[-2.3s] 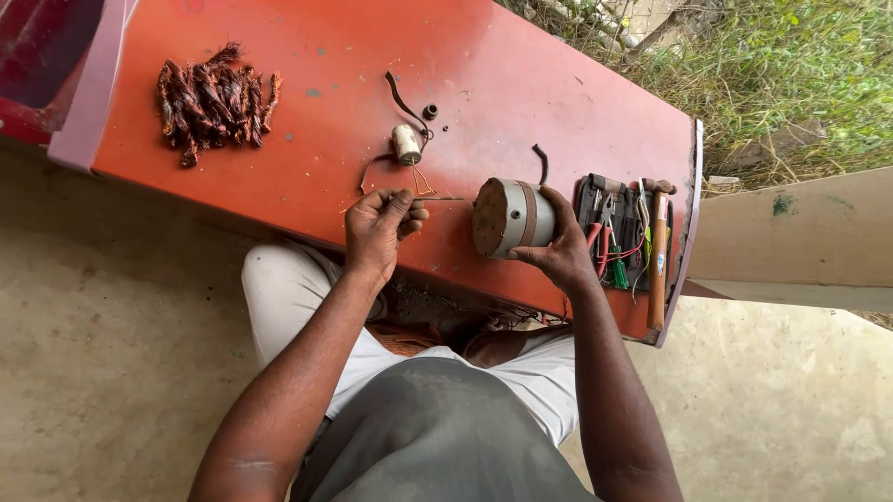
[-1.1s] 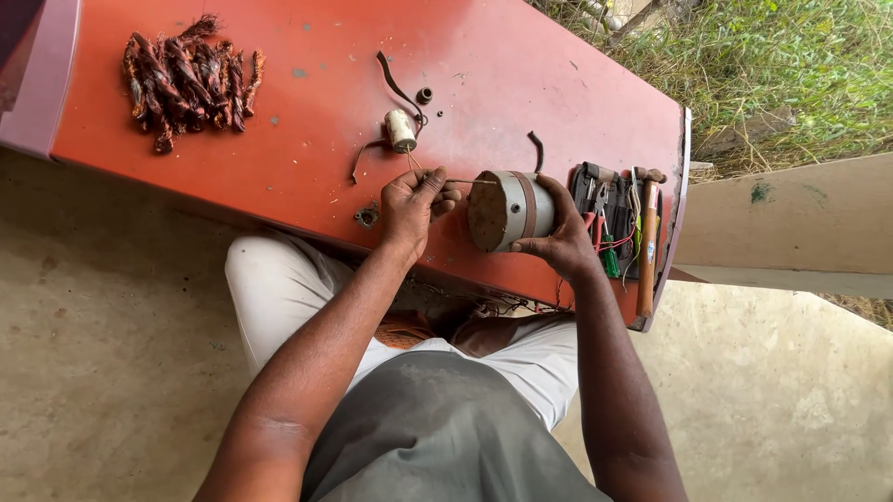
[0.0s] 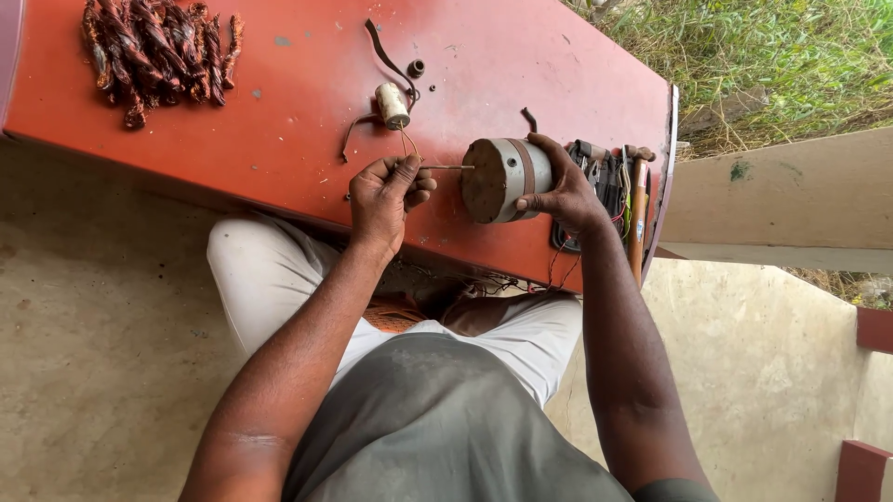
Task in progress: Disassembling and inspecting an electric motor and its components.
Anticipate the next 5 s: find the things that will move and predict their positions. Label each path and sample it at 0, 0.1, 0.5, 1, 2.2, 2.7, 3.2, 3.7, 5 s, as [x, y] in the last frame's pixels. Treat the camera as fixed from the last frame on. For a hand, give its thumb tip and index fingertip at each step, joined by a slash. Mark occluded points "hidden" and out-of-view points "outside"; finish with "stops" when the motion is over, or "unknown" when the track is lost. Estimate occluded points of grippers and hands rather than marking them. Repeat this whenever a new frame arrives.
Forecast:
grey cylindrical electric motor: [505, 180] [505, 179] [505, 171] [503, 170] [505, 157] [529, 158] [538, 157] [517, 142] [507, 161]
long thin metal bolt: [440, 167] [440, 169] [450, 192] [453, 191] hidden [493, 200] [503, 194] [484, 165] [466, 148]
left hand: [412, 157]/[418, 168] [412, 158]/[419, 169] [435, 182]/[438, 189] [435, 178]/[437, 186] [497, 214]/[478, 208] [503, 202]/[481, 197] [514, 192]/[495, 189] [476, 146]/[465, 151] [443, 119]/[443, 131]
right hand: [516, 210]/[531, 136] [516, 209]/[531, 135] [516, 185]/[531, 127] [509, 184]/[527, 125] [511, 141]/[514, 127] [571, 204]/[539, 196] [545, 218]/[584, 177] [496, 192]/[552, 131] [504, 209]/[544, 136]

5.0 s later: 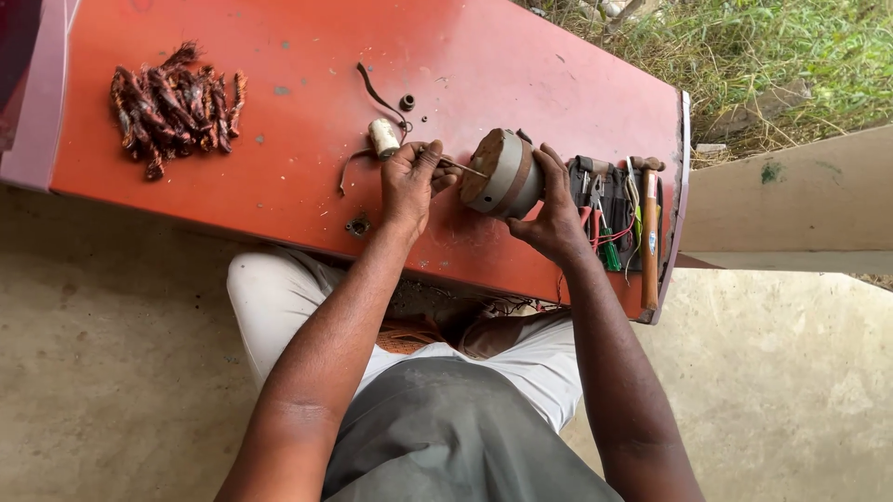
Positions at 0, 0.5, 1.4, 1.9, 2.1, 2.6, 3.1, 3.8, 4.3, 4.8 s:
grey cylindrical electric motor: [502, 174] [498, 181] [503, 167] [507, 167] [506, 167] [507, 169] [497, 173] [509, 156] [509, 156] [497, 154]
small dark nut: [424, 119] [424, 119] [424, 119] [424, 119] [424, 119] hidden hidden hidden [487, 149] [502, 146]
left hand: [435, 142]/[439, 153] [450, 153]/[452, 161] [468, 157]/[464, 165] [481, 183]/[475, 170] [478, 187]/[470, 170] [425, 122]/[429, 116] [404, 110]/[407, 110] [508, 156]/[501, 152] [498, 148]/[495, 154] [470, 174]/[456, 151]
right hand: [505, 220]/[535, 147] [509, 225]/[537, 155] [499, 210]/[525, 139] [503, 214]/[522, 140] [499, 212]/[524, 138] [503, 216]/[528, 141] [497, 217]/[521, 144] [487, 196]/[518, 131] [496, 160]/[501, 152] [514, 156]/[516, 146]

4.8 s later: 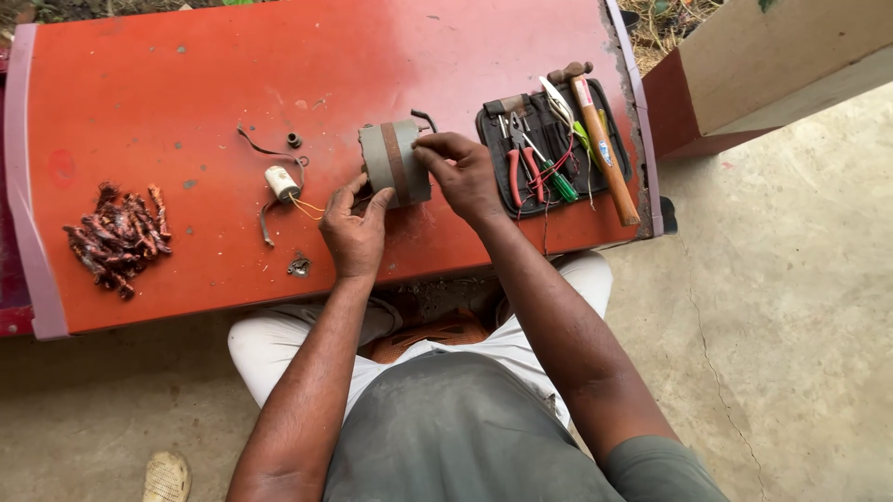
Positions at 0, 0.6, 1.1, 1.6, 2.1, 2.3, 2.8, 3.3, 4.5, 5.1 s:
small dark nut: [414, 146] [434, 185] [432, 183] hidden hidden hidden hidden hidden hidden hidden
left hand: [387, 191]/[365, 176] [384, 197]/[370, 181] [382, 197]/[369, 183] [382, 199]/[370, 185] [381, 200]/[367, 185] [381, 199]/[367, 187] [384, 199]/[367, 186] [433, 204]/[371, 175] [416, 193]/[350, 158] [423, 196]/[360, 166]
right hand: [419, 153]/[418, 143] [445, 181]/[440, 173] [437, 188]/[435, 180] [442, 170]/[437, 197] [439, 175]/[435, 196] [439, 177]/[437, 191] [438, 177]/[432, 191] [432, 175]/[432, 203] [427, 168]/[428, 179] [431, 172]/[430, 192]

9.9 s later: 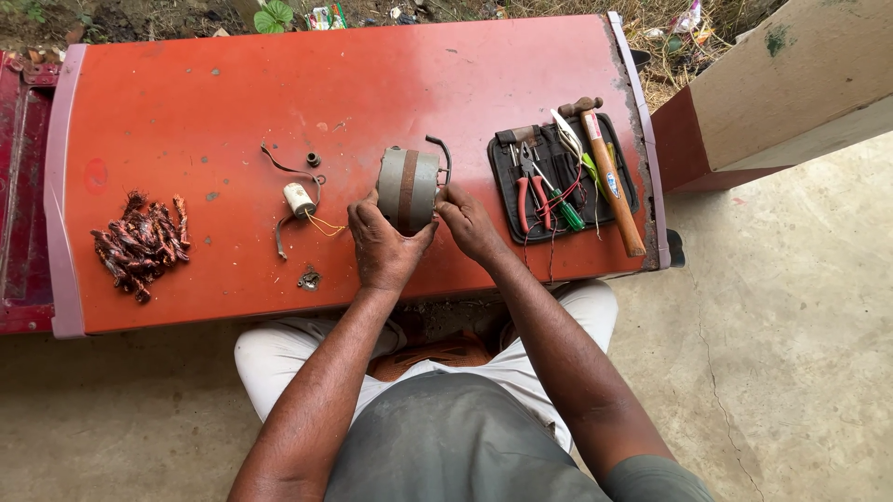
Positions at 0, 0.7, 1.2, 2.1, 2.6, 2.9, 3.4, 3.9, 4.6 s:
grey cylindrical electric motor: [409, 190] [407, 187] [405, 189] [408, 203] [410, 200] [410, 205] [410, 206] stops
left hand: [434, 225]/[379, 195] [435, 221]/[376, 191] [433, 222]/[376, 192] [421, 204]/[364, 164] [428, 197]/[383, 184] [415, 196]/[386, 183] [414, 196]/[385, 188] [414, 203]/[383, 193] [412, 206]/[381, 194]
right hand: [441, 202]/[436, 207] [436, 205]/[437, 208] [436, 205]/[434, 221] [441, 190]/[444, 186] [443, 192]/[446, 184] [442, 203]/[448, 194] [441, 196]/[445, 202] [439, 213]/[442, 202] [436, 207]/[431, 206]

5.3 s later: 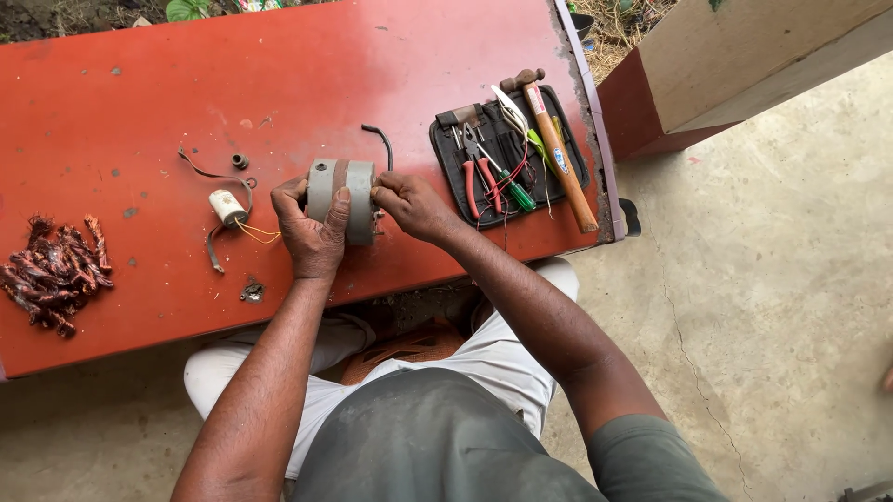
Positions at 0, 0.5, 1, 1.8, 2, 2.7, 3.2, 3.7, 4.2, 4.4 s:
grey cylindrical electric motor: [340, 199] [344, 198] [345, 198] [347, 204] [358, 201] [352, 237] [350, 227] [347, 212] [350, 214] [353, 216]
left hand: [344, 194]/[310, 186] [345, 192]/[311, 181] [348, 188]/[314, 179] [332, 232]/[319, 230] [338, 229]/[326, 224] [344, 229]/[316, 194] [362, 240]/[308, 183] [355, 227]/[314, 202] [356, 230]/[319, 206] [359, 231]/[323, 207]
right hand: [376, 189]/[375, 199] [381, 184]/[367, 188] [379, 235]/[384, 227] [380, 238]/[383, 237] [390, 234]/[391, 243] [400, 239]/[398, 238] [398, 211]/[394, 209] [389, 214]/[389, 200] [388, 210]/[393, 215] [389, 205]/[398, 217]

